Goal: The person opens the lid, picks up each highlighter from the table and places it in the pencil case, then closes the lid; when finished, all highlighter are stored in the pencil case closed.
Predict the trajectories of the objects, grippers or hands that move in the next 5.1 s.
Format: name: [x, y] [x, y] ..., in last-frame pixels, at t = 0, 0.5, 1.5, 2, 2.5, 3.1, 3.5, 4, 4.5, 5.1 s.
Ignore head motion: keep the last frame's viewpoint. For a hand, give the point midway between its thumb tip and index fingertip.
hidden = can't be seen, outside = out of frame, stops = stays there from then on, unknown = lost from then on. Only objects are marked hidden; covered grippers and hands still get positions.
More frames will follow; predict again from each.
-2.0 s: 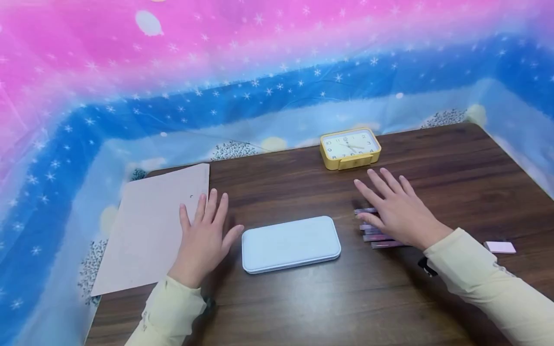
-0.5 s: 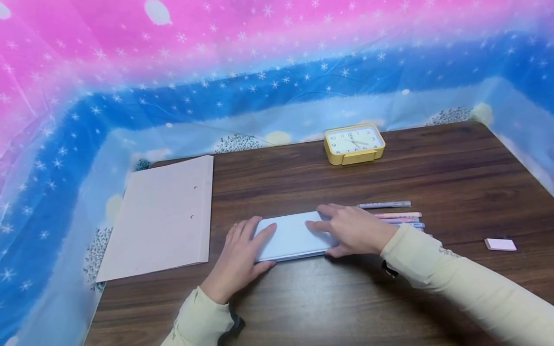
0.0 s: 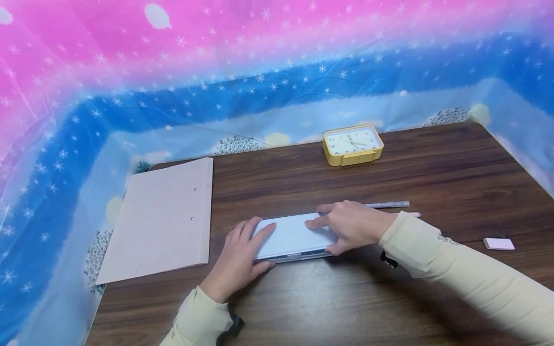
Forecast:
white plastic pencil case: [294, 237] [295, 238] [295, 230] [296, 228] [296, 225] stops
left hand: [270, 240] [262, 232] [255, 232] stops
right hand: [308, 233] [310, 227] [313, 197] [313, 189] [312, 187] [312, 184] [312, 185] [313, 187] [343, 184] [386, 199]

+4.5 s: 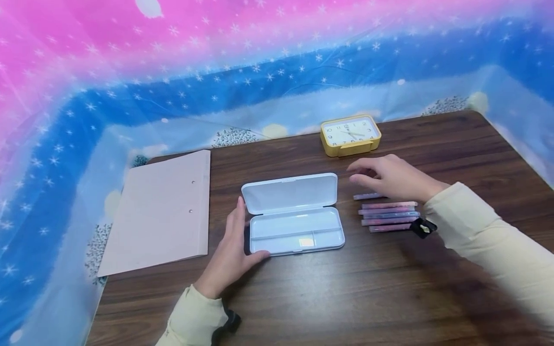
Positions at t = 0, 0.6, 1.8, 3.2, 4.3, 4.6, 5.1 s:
grey-lavender highlighter: [372, 196] [372, 196] [380, 190] [350, 202] [300, 227] stops
right hand: [340, 175] [383, 190] [377, 190] [352, 200] [301, 224] [298, 223] [331, 208]

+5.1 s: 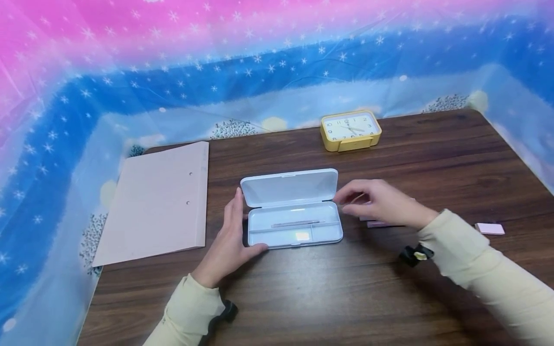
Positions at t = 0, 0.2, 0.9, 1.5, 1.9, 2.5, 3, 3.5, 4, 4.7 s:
peach-orange highlighter: [387, 201] [387, 201] [387, 201] [385, 197] [384, 194] [378, 193] [344, 207] [308, 220] [301, 221] [302, 210]
right hand: [331, 203] [356, 191] [387, 190] [383, 194] [381, 192] [376, 193] [340, 206] [310, 216] [301, 217] [308, 212]

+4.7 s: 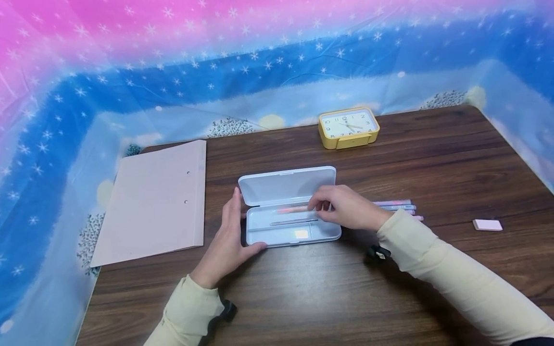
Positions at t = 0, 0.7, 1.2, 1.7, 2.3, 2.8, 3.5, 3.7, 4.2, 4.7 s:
lilac highlighter: [389, 203] [389, 203] [389, 203] [382, 204] [381, 199] [381, 195] [348, 204] [331, 208] [303, 213] [298, 215]
right hand: [307, 210] [351, 195] [383, 189] [381, 196] [380, 196] [381, 194] [348, 202] [333, 204] [307, 209] [298, 211]

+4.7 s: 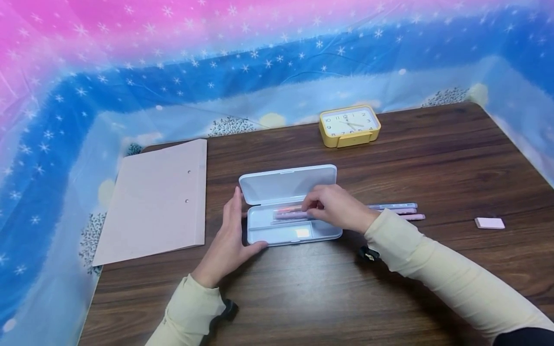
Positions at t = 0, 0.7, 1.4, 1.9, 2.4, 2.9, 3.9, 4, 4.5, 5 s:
light blue highlighter: [391, 207] [391, 207] [391, 207] [391, 207] [390, 206] [388, 204] [371, 199] [362, 200] [320, 203] [299, 211]
right hand: [299, 210] [310, 206] [361, 190] [383, 189] [387, 199] [384, 200] [371, 197] [363, 199] [326, 201] [305, 208]

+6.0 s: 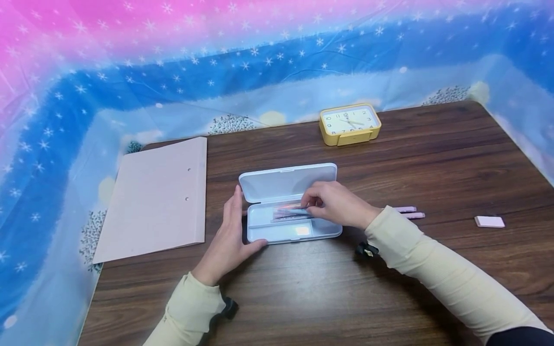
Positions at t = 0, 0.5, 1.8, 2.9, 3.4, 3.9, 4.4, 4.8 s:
pink highlighter: [403, 210] [403, 210] [403, 210] [386, 207] [380, 206] [347, 208] [311, 216] [291, 226]
right hand: [299, 208] [305, 205] [384, 197] [386, 202] [380, 201] [354, 203] [319, 210] [296, 219]

